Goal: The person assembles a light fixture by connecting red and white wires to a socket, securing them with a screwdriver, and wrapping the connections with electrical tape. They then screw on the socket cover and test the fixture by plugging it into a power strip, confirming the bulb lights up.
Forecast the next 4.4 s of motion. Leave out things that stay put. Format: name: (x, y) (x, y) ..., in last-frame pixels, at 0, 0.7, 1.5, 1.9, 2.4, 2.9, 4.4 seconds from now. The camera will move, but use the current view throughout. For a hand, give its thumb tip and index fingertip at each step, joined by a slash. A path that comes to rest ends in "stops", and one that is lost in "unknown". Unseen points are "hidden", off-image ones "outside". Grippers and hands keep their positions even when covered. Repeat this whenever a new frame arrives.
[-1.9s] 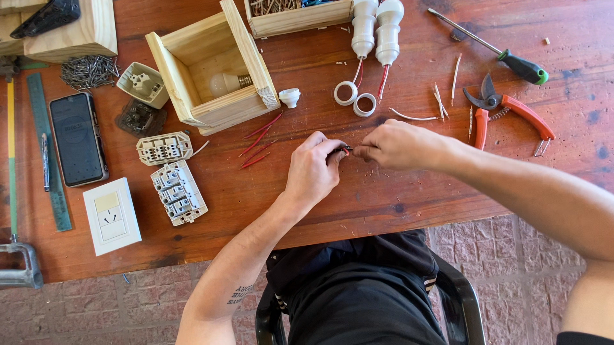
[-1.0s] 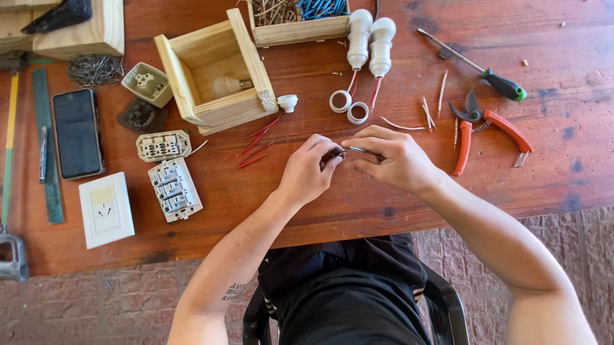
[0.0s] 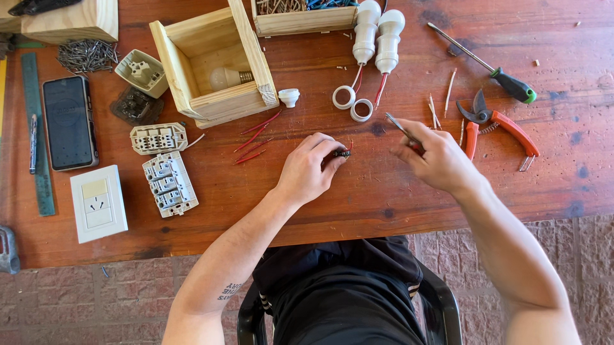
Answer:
small red-handled screwdriver: (411, 137) (389, 156) (388, 159) (387, 158) (398, 161) (396, 167) (386, 155)
left hand: (343, 158)/(344, 149) (343, 160)/(343, 151) (346, 159)/(346, 154) (343, 157)/(342, 146) (351, 169)/(338, 143) (340, 163)/(342, 145) (339, 161)/(343, 150)
right hand: (393, 149)/(394, 121) (393, 158)/(387, 154) (383, 158)/(376, 159) (383, 154)/(390, 170) (398, 163)/(393, 162) (393, 171)/(387, 164) (387, 157)/(387, 150)

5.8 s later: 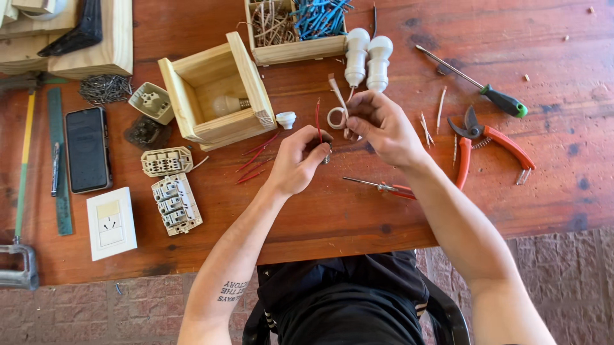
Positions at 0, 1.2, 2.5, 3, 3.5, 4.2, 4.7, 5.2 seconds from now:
short white wire: (341, 99) (346, 141) (348, 139) (341, 138) (332, 137) (330, 142) stops
left hand: (327, 148)/(332, 143) (330, 147)/(331, 142) (327, 145)/(326, 140) (318, 139)/(318, 139) (312, 137)/(315, 140) (309, 136)/(313, 139) (307, 135)/(309, 138) (301, 132)/(305, 135)
right hand: (350, 122)/(349, 105) (338, 150)/(337, 141) (340, 149)/(345, 142) (350, 128)/(346, 136) (343, 137)/(344, 130) (343, 142)/(345, 137) (344, 140)/(345, 141) (345, 135)/(354, 153)

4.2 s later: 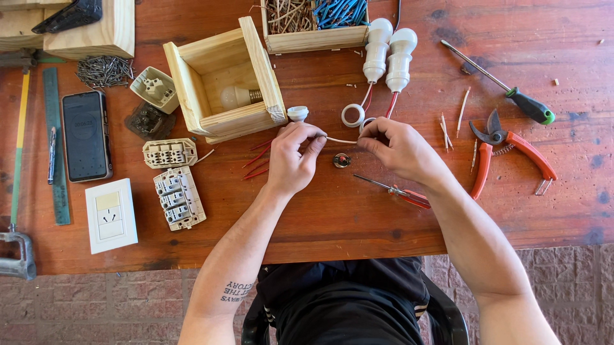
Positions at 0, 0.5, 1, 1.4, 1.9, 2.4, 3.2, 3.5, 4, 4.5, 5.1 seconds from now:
short white wire: (344, 141) (342, 140) (341, 138) (341, 132) (341, 132) (340, 139) (365, 138) (381, 131) (380, 138) (364, 143) (358, 144)
left hand: (323, 135)/(327, 138) (320, 134)/(322, 137) (314, 130)/(318, 133) (314, 129)/(317, 132) (307, 128)/(314, 126) (323, 136)/(320, 145) (341, 144)/(344, 150) (326, 164)/(341, 144) (348, 162)/(349, 152) stops
right hand: (357, 142)/(359, 136) (358, 140)/(359, 140) (360, 135)/(368, 153) (357, 139)/(360, 131) (367, 134)/(363, 143) (359, 135)/(358, 145) (351, 145)/(348, 139) (370, 139)/(372, 133) (368, 145)/(371, 138) (357, 152)/(361, 147) (353, 154)/(356, 151)

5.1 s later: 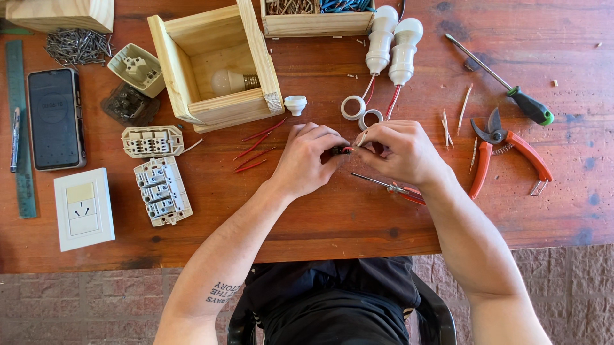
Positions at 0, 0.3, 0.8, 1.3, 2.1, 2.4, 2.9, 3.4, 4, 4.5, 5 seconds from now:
small red-handled screwdriver: (391, 187) (391, 187) (391, 187) (391, 187) (391, 187) (391, 187) (393, 186) (391, 157) stops
short white wire: (361, 140) (356, 142) (351, 136) (346, 136) (343, 130) (341, 130) (336, 140) stops
right hand: (355, 150)/(359, 148) (355, 150)/(351, 145) (355, 149)/(354, 145) (354, 152)/(353, 147) (349, 150)/(350, 142) (350, 152)/(351, 141) (396, 195)/(400, 178) (395, 164)/(396, 150) (396, 170)/(395, 149) (395, 165)/(395, 150) (393, 160)/(391, 150)

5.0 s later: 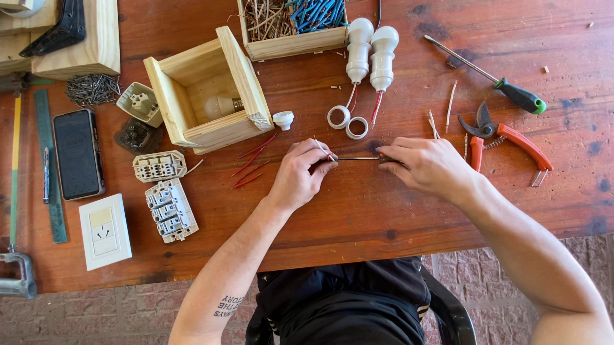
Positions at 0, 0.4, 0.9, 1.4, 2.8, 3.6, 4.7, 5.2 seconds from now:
small red-handled screwdriver: (380, 158) (381, 161) (380, 160) (380, 163) (372, 161) (361, 161) (374, 160) (373, 159)
right hand: (382, 164)/(381, 154) (379, 165)/(381, 161) (384, 162)/(380, 155) (379, 178)/(381, 155) (371, 166)/(374, 159) (354, 161)/(365, 169) (378, 163)/(376, 157) (376, 161)/(374, 158)

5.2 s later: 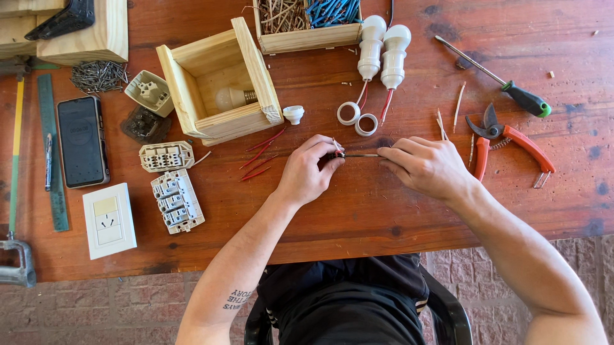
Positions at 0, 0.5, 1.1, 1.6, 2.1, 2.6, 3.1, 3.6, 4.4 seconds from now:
small red-handled screwdriver: (383, 155) (378, 159) (380, 160) (367, 158) (363, 159) (378, 149) hidden hidden hidden
black socket core with red wire: (338, 154) (337, 155) (338, 154) (337, 155) (337, 155) (322, 165) (286, 170) (288, 162) (315, 163)
short white wire: (337, 146) (335, 147) (336, 146) (338, 147) (339, 148) (319, 139) (292, 144) (288, 118) (335, 144)
white plastic socket cap: (294, 114) (294, 114) (294, 114) (294, 114) (294, 114) (294, 114) (294, 114) (303, 101) (349, 131)
left hand: (344, 159)/(341, 153) (343, 159)/(341, 155) (344, 159)/(341, 155) (344, 160)/(342, 156) (344, 160)/(341, 157) (329, 161)/(334, 156) (290, 137)/(309, 157) (292, 132)/(307, 136) (328, 156)/(332, 160)
right hand: (385, 158)/(383, 154) (379, 164)/(380, 161) (373, 166)/(373, 169) (369, 157)/(376, 154) (357, 157)/(380, 180) (375, 154)/(381, 156) (328, 135)/(329, 124) (311, 114)/(306, 93) (360, 123)/(341, 122)

